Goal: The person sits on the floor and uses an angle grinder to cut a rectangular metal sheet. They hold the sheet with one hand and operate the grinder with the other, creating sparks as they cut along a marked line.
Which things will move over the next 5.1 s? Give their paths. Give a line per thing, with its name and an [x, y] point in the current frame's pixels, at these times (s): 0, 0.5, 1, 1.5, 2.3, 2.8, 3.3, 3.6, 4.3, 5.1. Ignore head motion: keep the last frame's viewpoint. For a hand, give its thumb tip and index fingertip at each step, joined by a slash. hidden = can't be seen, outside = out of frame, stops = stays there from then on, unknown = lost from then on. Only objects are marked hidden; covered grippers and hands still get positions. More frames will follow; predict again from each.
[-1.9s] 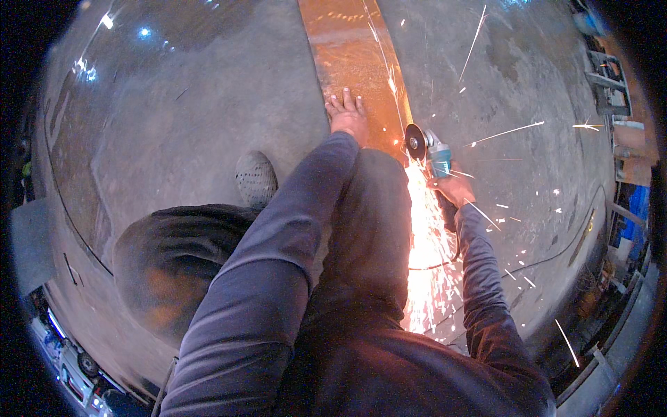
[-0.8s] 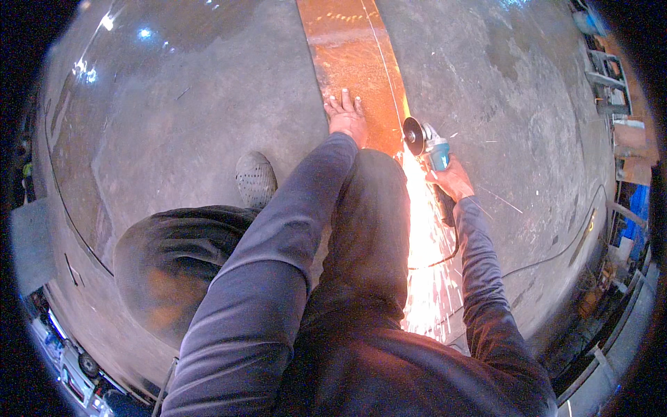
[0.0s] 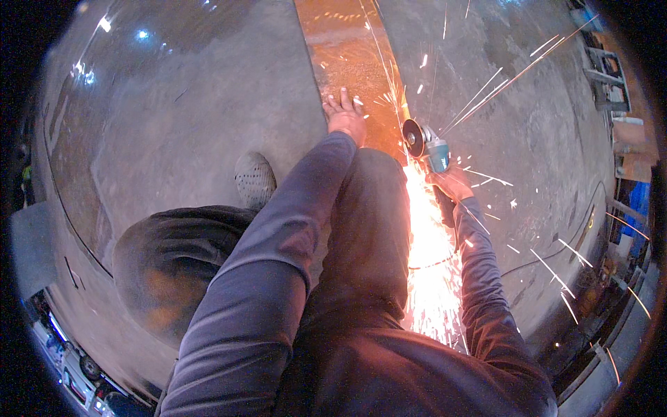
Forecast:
teal corded angle grinder: [438, 155] [436, 143] [437, 148] [433, 156] [432, 141] [437, 148] [433, 136] [434, 136] [434, 132] [431, 140]
right hand: [427, 177]/[440, 160] [427, 167]/[439, 150] [426, 174]/[434, 155] [426, 180]/[439, 164] [426, 164]/[435, 148] [427, 171]/[436, 156] [427, 159]/[440, 142] [426, 159]/[439, 142] [427, 155]/[436, 140] [425, 161]/[437, 143]

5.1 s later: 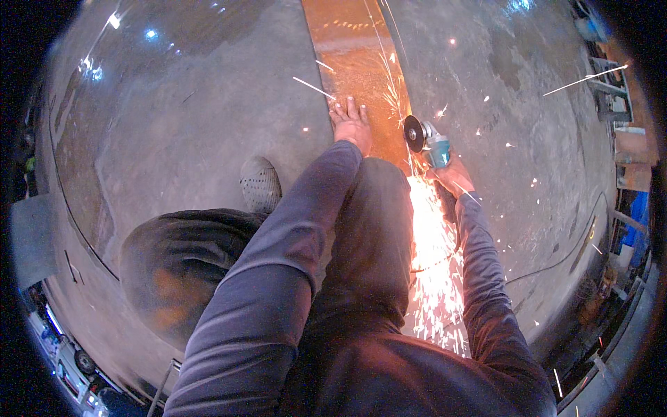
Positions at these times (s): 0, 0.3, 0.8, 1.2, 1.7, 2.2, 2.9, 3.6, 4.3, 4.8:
teal corded angle grinder: [439, 152] [444, 142] [443, 138] [442, 153] [443, 146] [441, 128] [444, 145] [441, 127] [442, 134] [441, 147]
right hand: [432, 174]/[445, 156] [433, 166]/[447, 150] [434, 162]/[447, 145] [432, 174]/[444, 157] [433, 171]/[443, 151] [433, 152]/[441, 138] [433, 167]/[446, 150] [432, 149]/[441, 138] [432, 157]/[442, 140] [432, 169]/[446, 152]

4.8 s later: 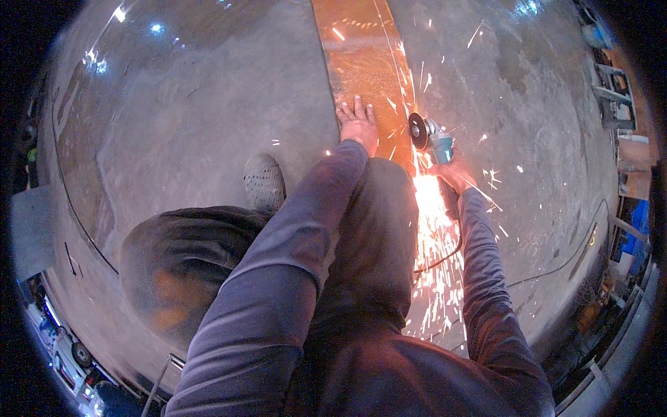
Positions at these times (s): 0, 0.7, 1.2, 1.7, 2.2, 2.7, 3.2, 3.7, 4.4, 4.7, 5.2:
teal corded angle grinder: [442, 148] [440, 121] [441, 128] [442, 140] [439, 124] [441, 113] [441, 131] [440, 136] [443, 133] [441, 118] [437, 114]
right hand: [432, 170]/[447, 153] [433, 145]/[443, 132] [435, 153]/[441, 141] [433, 165]/[443, 147] [431, 148]/[440, 132] [432, 138]/[440, 123] [433, 155]/[445, 137] [431, 159]/[440, 143] [432, 157]/[442, 137] [433, 143]/[439, 134] [429, 138]/[436, 126]

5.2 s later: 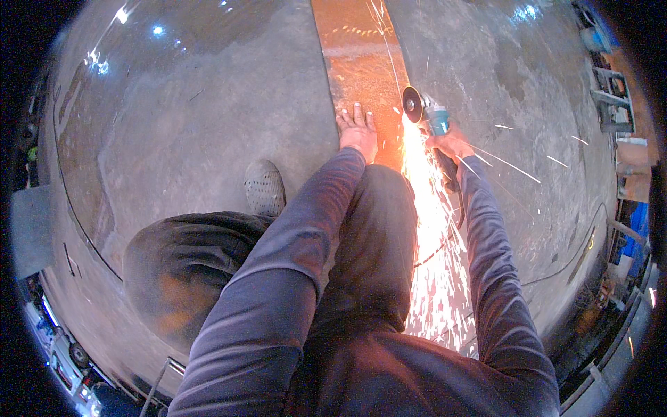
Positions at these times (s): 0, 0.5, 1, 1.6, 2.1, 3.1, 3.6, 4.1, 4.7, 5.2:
teal corded angle grinder: [438, 120] [440, 133] [440, 128] [440, 109] [439, 120] [440, 138] [438, 120] [438, 113] [437, 136] [438, 123]
right hand: [430, 143]/[437, 131] [433, 158]/[440, 141] [432, 151]/[442, 137] [432, 132]/[438, 122] [434, 145]/[439, 136] [430, 157]/[439, 147] [430, 143]/[437, 135] [430, 137]/[435, 126] [431, 160]/[441, 146] [430, 147]/[438, 135]

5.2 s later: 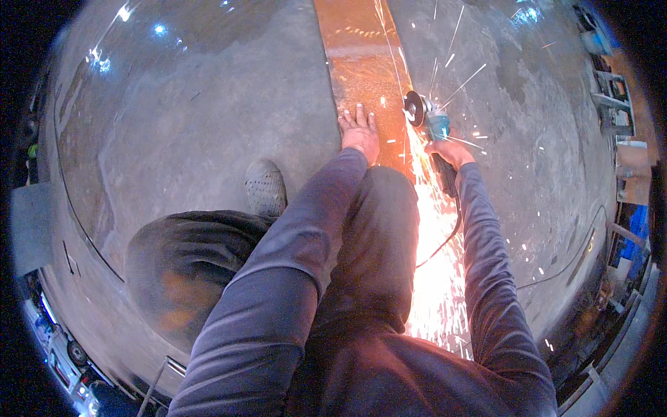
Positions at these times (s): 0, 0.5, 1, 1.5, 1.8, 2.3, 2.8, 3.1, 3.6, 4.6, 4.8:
teal corded angle grinder: [438, 125] [434, 104] [436, 116] [440, 125] [436, 133] [436, 122] [433, 98] [435, 107] [440, 126] [434, 97] [434, 93]
right hand: [429, 149]/[438, 138] [426, 128]/[432, 120] [430, 138]/[436, 126] [433, 146]/[439, 133] [430, 156]/[440, 141] [430, 144]/[436, 138] [424, 122]/[430, 114] [428, 131]/[435, 121] [429, 148]/[438, 136] [424, 119]/[430, 112] [425, 117]/[429, 109]

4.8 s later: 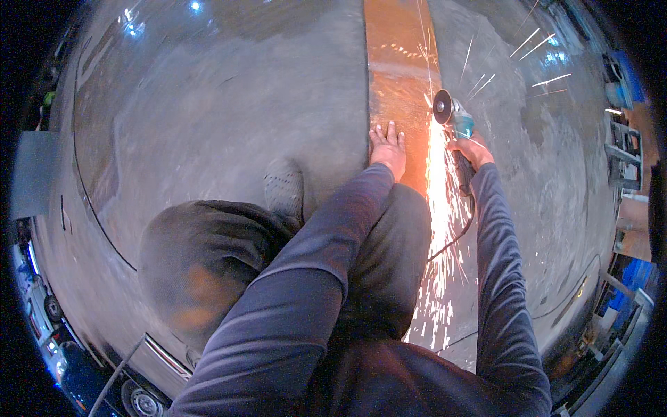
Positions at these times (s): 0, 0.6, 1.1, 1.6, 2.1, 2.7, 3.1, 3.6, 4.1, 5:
teal corded angle grinder: [463, 124] [460, 144] [457, 151] [463, 132] [462, 120] [462, 136] [461, 143] [462, 137] [462, 112] [461, 128]
right hand: [450, 145]/[454, 138] [449, 165]/[456, 157] [448, 172]/[457, 162] [450, 154]/[454, 149] [450, 141]/[454, 132] [451, 155]/[457, 150] [452, 163]/[457, 157] [451, 156]/[456, 154] [450, 133]/[454, 131] [450, 149]/[455, 147]

